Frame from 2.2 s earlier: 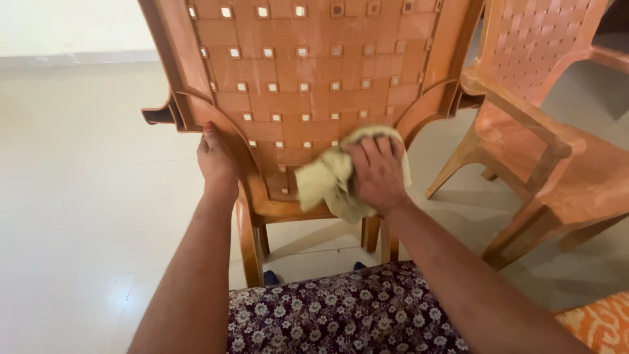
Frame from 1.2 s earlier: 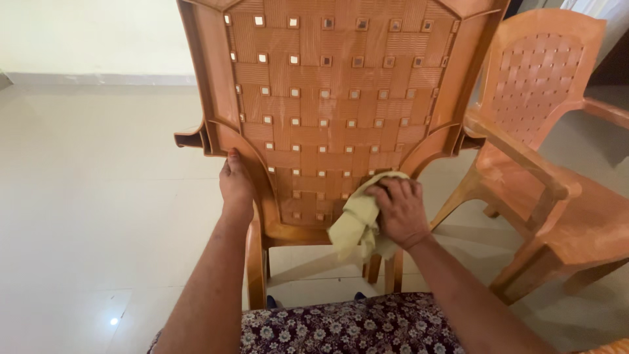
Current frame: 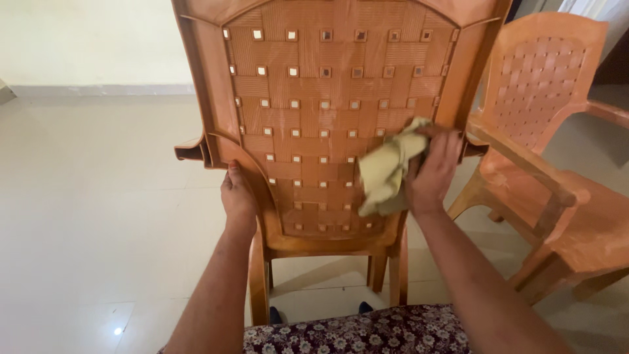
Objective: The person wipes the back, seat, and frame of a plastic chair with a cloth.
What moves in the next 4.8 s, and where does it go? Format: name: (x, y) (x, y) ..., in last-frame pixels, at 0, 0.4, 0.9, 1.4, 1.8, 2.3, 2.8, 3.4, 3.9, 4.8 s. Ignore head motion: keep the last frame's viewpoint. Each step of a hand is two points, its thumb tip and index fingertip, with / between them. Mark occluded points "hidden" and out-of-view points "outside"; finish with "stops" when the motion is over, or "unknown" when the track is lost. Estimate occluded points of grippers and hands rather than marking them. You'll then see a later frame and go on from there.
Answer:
pale yellow cloth: (390, 167) (389, 183) (411, 163) (419, 186) (412, 198) (416, 185) (409, 200) (390, 250) (451, 175) (458, 170)
right hand: (420, 156)/(419, 134) (408, 170)/(409, 152) (413, 163)/(427, 134) (424, 200)/(428, 170) (409, 214)/(424, 182) (408, 193)/(428, 162) (418, 210)/(408, 181) (396, 250)/(391, 226) (474, 165)/(500, 146) (465, 169)/(494, 142)

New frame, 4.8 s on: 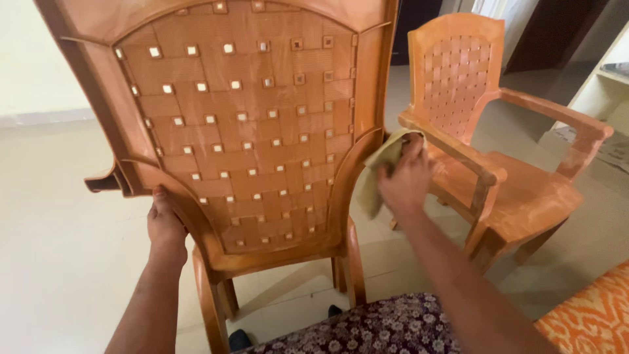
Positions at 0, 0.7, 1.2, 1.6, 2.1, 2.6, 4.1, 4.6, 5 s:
pale yellow cloth: (385, 165) (397, 160) (400, 158) (400, 185) (238, 238) (115, 225) (128, 199) (129, 217) (124, 217)
orange plastic armchair: (254, 159) (250, 159) (252, 161) (254, 164) (239, 150) (239, 150) (248, 159) (249, 162) (249, 164)
left hand: (155, 189)/(168, 194) (149, 191)/(163, 193) (151, 190)/(166, 192) (154, 193)/(173, 199) (208, 251)/(205, 229) (100, 234)/(95, 211) (107, 203)/(76, 143) (99, 204)/(59, 173) (105, 202)/(50, 159)
right hand: (392, 164)/(412, 136) (392, 165)/(406, 128) (394, 164)/(408, 132) (406, 164)/(411, 141) (245, 213)/(221, 191) (159, 132)/(151, 117) outside unknown

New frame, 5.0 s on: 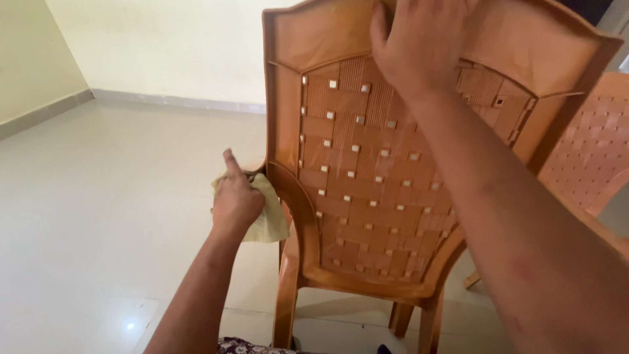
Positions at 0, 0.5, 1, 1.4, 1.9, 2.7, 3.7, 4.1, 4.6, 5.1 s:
pale yellow cloth: (259, 208) (263, 198) (265, 198) (278, 196) (284, 200) (283, 197) (287, 193) (283, 200) (302, 216) (290, 207)
orange plastic armchair: (381, 192) (382, 189) (385, 190) (388, 191) (386, 192) (383, 192) (388, 183) (380, 178) stops
left hand: (250, 193)/(224, 150) (252, 201)/(237, 156) (261, 197)/(244, 167) (289, 207)/(274, 170) (309, 210)/(282, 174) (316, 209)/(281, 176) (320, 211)/(288, 172) (314, 221)/(293, 180) (327, 243)/(309, 198) (314, 229)/(298, 185)

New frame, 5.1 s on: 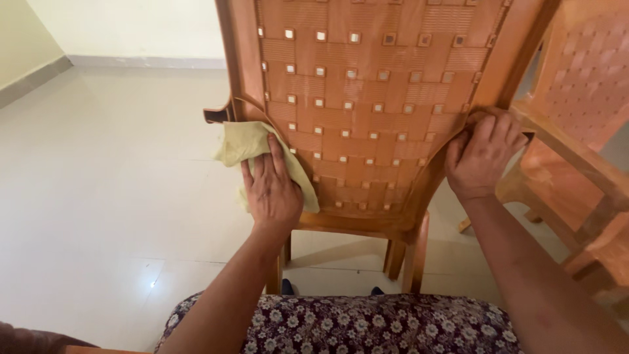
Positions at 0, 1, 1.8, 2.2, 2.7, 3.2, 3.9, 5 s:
pale yellow cloth: (258, 155) (242, 141) (272, 204) (237, 143) (283, 223) (344, 241) (315, 229) (396, 201)
left hand: (285, 177)/(263, 132) (273, 167)/(252, 122) (290, 229)/(281, 192) (271, 161)/(252, 119) (321, 230)/(287, 202) (410, 264)/(372, 234) (319, 264)/(331, 244) (394, 242)/(409, 215)
right hand: (466, 137)/(471, 125) (458, 141)/(466, 124) (457, 142)/(465, 123) (459, 143)/(469, 122) (459, 145)/(469, 124) (462, 145)/(471, 124) (461, 145)/(472, 119) (438, 229)/(442, 212)

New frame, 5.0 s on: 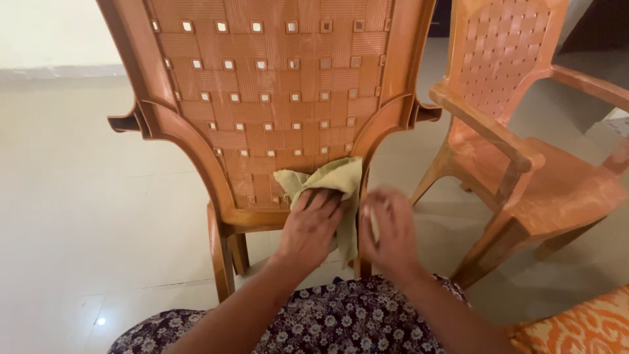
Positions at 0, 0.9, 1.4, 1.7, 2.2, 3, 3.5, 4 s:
pale yellow cloth: (329, 189) (353, 161) (355, 174) (359, 181) (344, 220) (251, 216) (271, 214) (289, 219)
orange plastic armchair: (280, 118) (280, 118) (276, 118) (280, 115) (284, 117) (294, 125) (294, 123) (290, 127)
left hand: (330, 228)/(342, 201) (263, 175)/(275, 147) (224, 167)/(193, 154) (228, 175)/(192, 165) (238, 184)/(227, 180) (225, 189)/(233, 183) (212, 188)/(225, 179) (208, 188)/(233, 183)
right hand: (367, 210)/(368, 194) (382, 137)/(383, 112) (374, 162)/(365, 144) (381, 157)/(371, 141) (361, 207)/(350, 196) (247, 228)/(245, 217) (275, 230)/(263, 215) (315, 234)/(292, 224)

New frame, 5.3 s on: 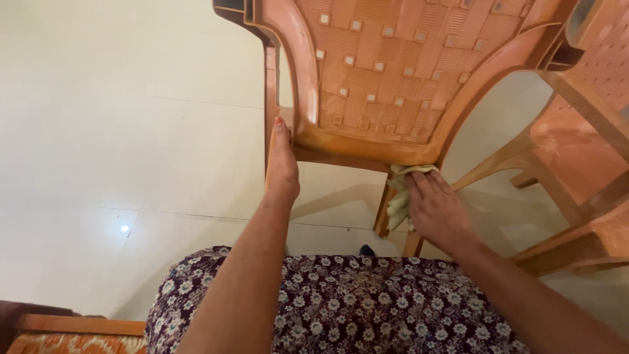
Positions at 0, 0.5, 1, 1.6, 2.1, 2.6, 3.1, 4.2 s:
pale yellow cloth: (401, 193) (367, 173) (317, 170) (396, 189) (404, 206) (404, 112) (427, 59) outside
orange plastic armchair: (380, 67) (377, 66) (376, 63) (380, 70) (386, 56) (383, 58) (367, 94) (435, 32)
left hand: (278, 125)/(283, 124) (278, 131)/(289, 134) (276, 132)/(289, 133) (279, 132)/(298, 134) (276, 136)/(288, 129) (272, 148)/(274, 143) (272, 148)/(270, 150) outside
right hand: (416, 201)/(411, 176) (368, 203)/(358, 175) (326, 194)/(305, 168) (412, 214)/(393, 187) (423, 214)/(410, 195) (403, 138)/(427, 101) (443, 62)/outside outside

